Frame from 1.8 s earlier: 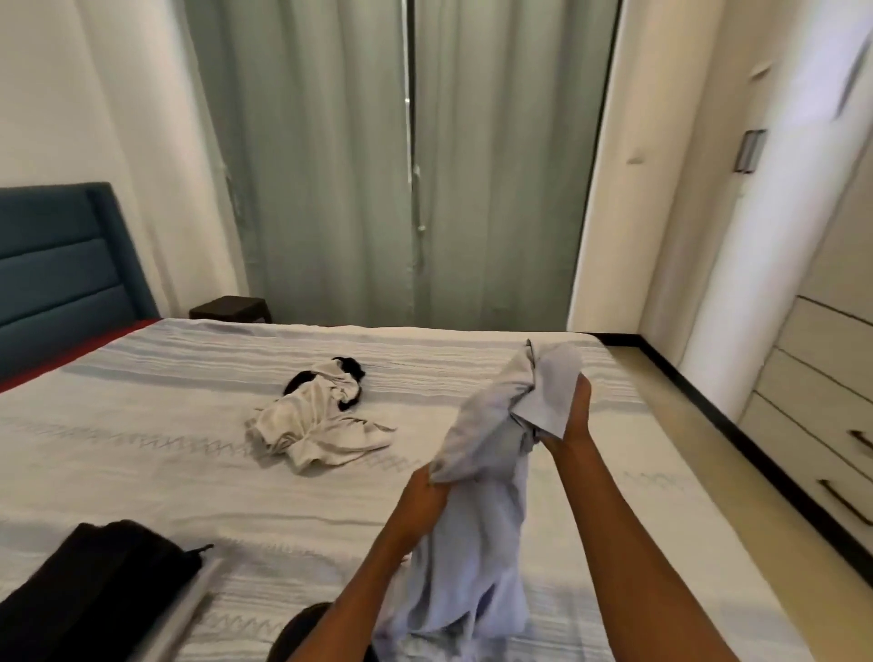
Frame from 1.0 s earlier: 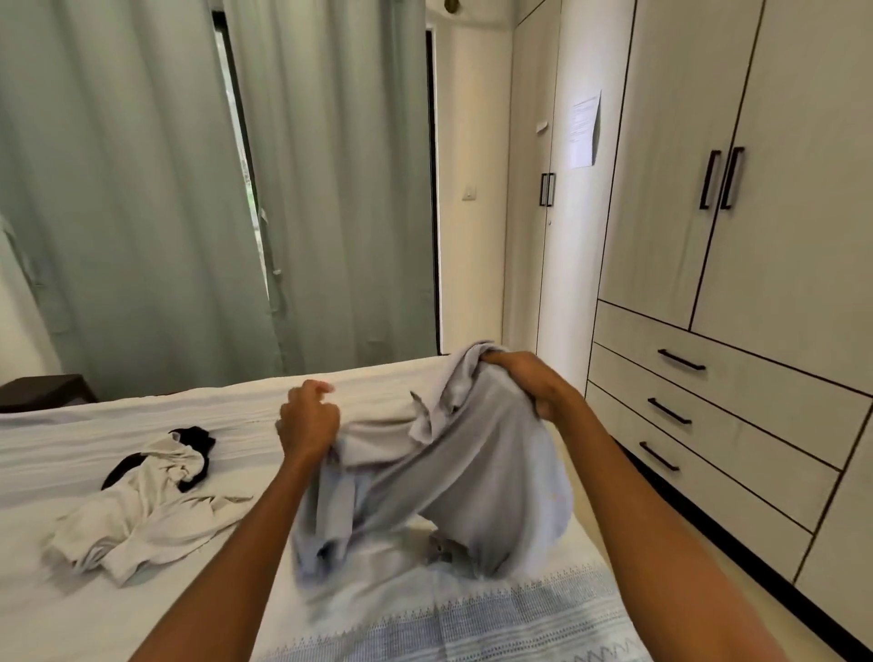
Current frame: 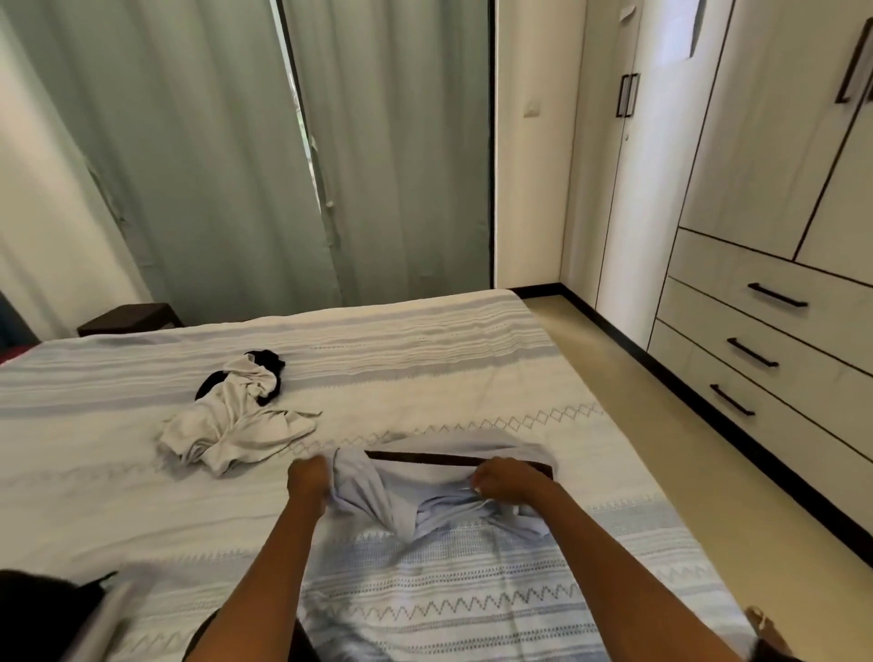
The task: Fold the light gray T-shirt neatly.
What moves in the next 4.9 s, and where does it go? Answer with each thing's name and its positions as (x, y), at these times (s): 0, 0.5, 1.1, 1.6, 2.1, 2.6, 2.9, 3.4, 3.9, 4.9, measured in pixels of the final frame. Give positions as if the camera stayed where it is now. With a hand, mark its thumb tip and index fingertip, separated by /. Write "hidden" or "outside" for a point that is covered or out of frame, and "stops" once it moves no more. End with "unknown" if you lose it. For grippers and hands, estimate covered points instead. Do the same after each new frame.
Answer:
light gray T-shirt with black stripe: (430, 485) (425, 482) (455, 502) (432, 467) (421, 367) (446, 292) (439, 288) (419, 304) (437, 309) (414, 150)
left hand: (322, 462)/(322, 467) (413, 547)/(386, 567) (401, 488)/(388, 467) (412, 477)/(400, 473) (376, 226)/(382, 240) (307, 38)/(279, 70) outside/(269, 38) outside/(235, 21) (259, 129)/(243, 161) (306, 70)/(310, 73)
right hand: (483, 490)/(475, 491) (482, 516)/(479, 505) (399, 478)/(377, 455) (413, 356)/(399, 359) (540, 188)/(525, 207) outside/(516, 13) (507, 71)/(520, 35) (543, 62)/(518, 84) (554, 56)/(603, 88) (532, 17)/(518, 14)

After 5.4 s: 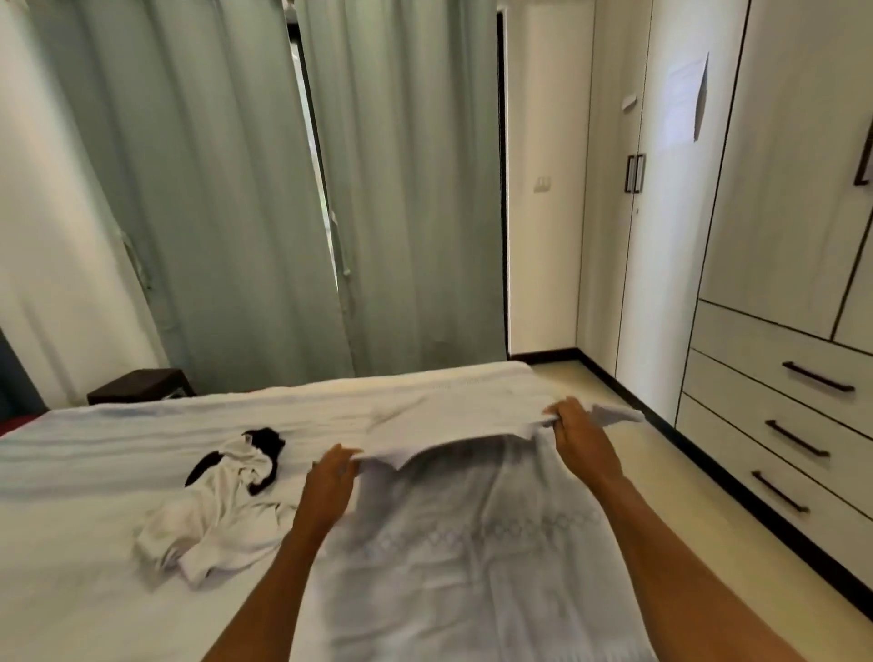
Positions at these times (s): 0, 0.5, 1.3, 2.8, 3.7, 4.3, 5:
light gray T-shirt with black stripe: (457, 416) (475, 551) (479, 594) (462, 593) (460, 588) (470, 574) (484, 564)
left hand: (354, 464)/(361, 462) outside outside outside outside/(293, 642) (577, 651)/(568, 619) outside
right hand: (559, 422)/(549, 419) (620, 660)/(622, 657) outside outside outside (694, 636)/(710, 617) (739, 612)/(739, 633)

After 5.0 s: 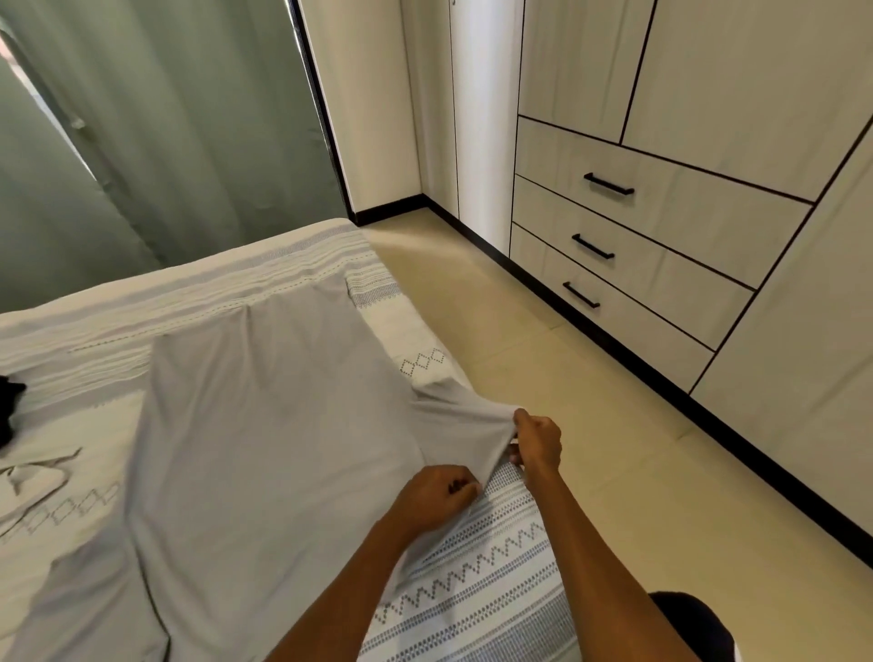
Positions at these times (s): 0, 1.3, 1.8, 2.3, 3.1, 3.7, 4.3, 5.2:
light gray T-shirt with black stripe: (266, 457) (261, 476) (250, 485) (240, 486) (263, 460) (282, 407) (258, 403) (253, 413)
left hand: (478, 482)/(473, 497) (54, 640)/(33, 625) outside outside (12, 577)/(16, 578) (131, 429)/(128, 426) (145, 406)/(147, 415) (125, 453)/(116, 456)
right hand: (515, 415)/(515, 431) (170, 643)/(195, 610) outside (94, 661)/(101, 641) (87, 600)/(113, 579) (176, 403)/(172, 391) (152, 335)/(160, 341) (177, 324)/(168, 326)

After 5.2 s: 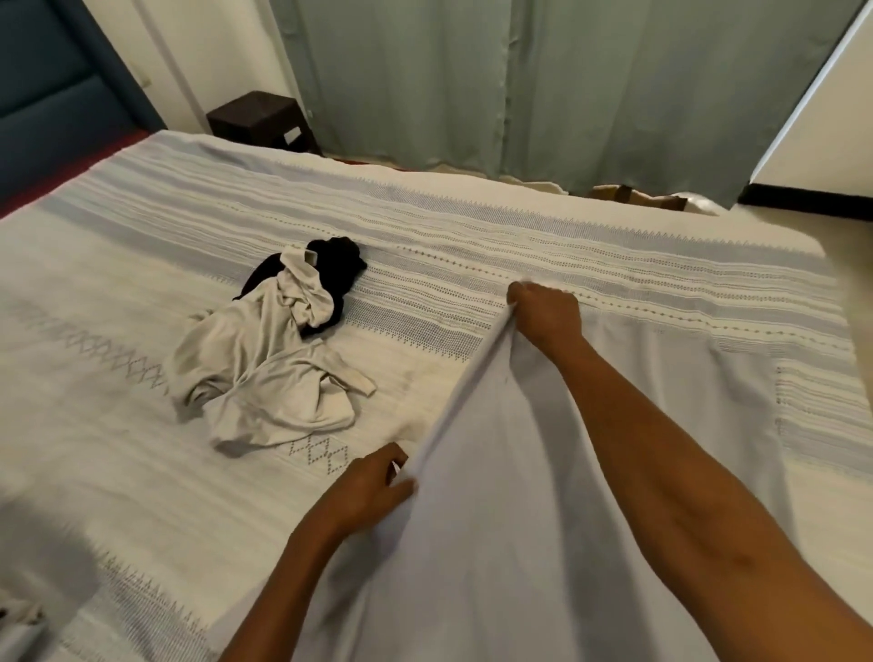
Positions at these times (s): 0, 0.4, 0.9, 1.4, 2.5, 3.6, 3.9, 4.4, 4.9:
light gray T-shirt with black stripe: (559, 532) (603, 548) (613, 558) (655, 603) outside outside outside outside (654, 647)
left hand: (414, 479)/(405, 472) (546, 543)/(538, 518) (572, 562)/(589, 553) (430, 609)/(452, 594) outside outside outside outside (508, 553)/(513, 500)
right hand: (528, 310)/(517, 304) (569, 335)/(569, 327) (611, 355)/(609, 330) (502, 491)/(503, 489) outside/(547, 634) outside outside outside (563, 538)/(573, 497)

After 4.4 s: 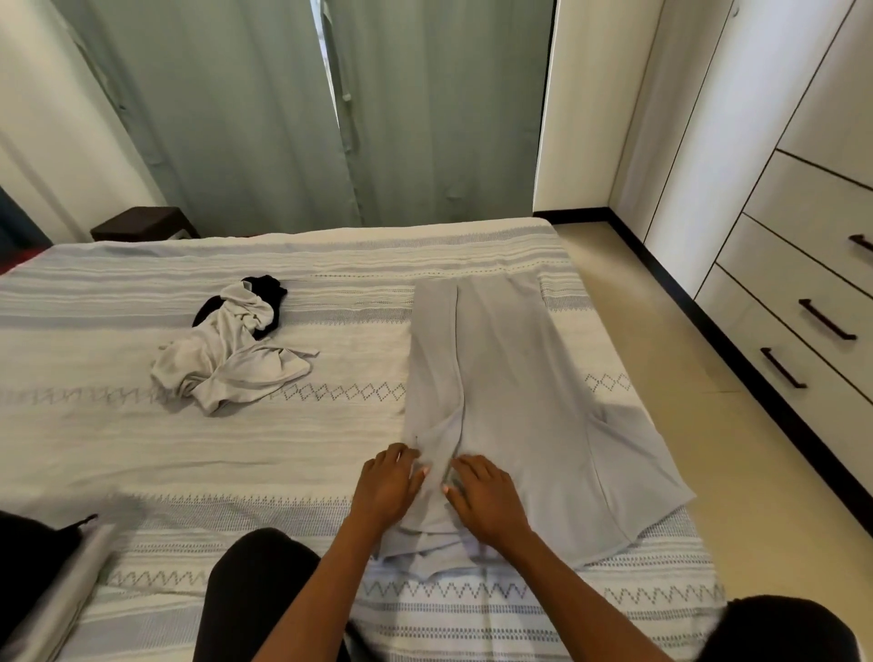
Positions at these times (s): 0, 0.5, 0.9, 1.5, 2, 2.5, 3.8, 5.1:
light gray T-shirt with black stripe: (498, 420) (502, 393) (472, 376) (473, 358) (497, 355) (511, 366) (473, 368) (496, 419)
left hand: (427, 468)/(415, 461) (419, 374)/(416, 358) (413, 295)/(413, 283) (423, 282)/(418, 269) (523, 279)/(523, 276) (536, 280)/(528, 272) (474, 318)/(477, 318) (560, 386)/(562, 382)
right hand: (444, 487)/(451, 471) (449, 370)/(450, 354) (447, 286)/(450, 282) (462, 285)/(452, 278) (530, 308)/(539, 297) (552, 327)/(555, 337) (495, 353)/(495, 350) (608, 427)/(612, 442)

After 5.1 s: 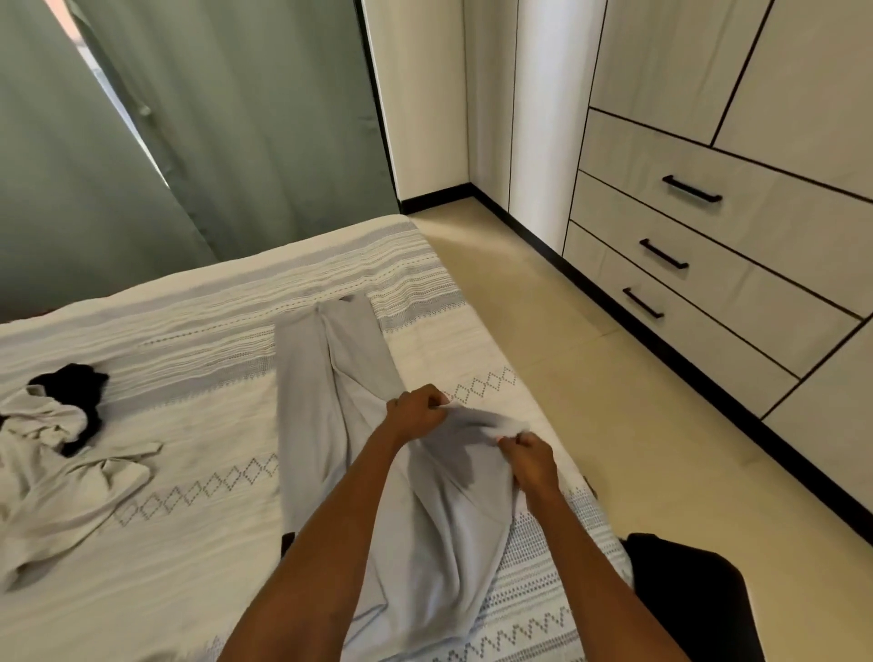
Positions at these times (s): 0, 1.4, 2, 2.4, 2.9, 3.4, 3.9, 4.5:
light gray T-shirt with black stripe: (382, 471) (338, 496) (341, 492) (339, 488) (345, 487) (340, 485) (335, 473) (334, 478)
left hand: (442, 410)/(444, 402) (325, 562)/(301, 524) (293, 576)/(281, 550) (395, 550)/(417, 528) (354, 540)/(354, 520) (273, 569)/(271, 570) (278, 610)/(266, 622) (374, 588)/(382, 576)
right hand: (498, 439)/(506, 455) (417, 605)/(418, 598) (450, 569)/(440, 541) (454, 590)/(455, 568) (437, 590)/(442, 582) (328, 577)/(318, 557) (307, 507)/(307, 508) (378, 472)/(387, 464)

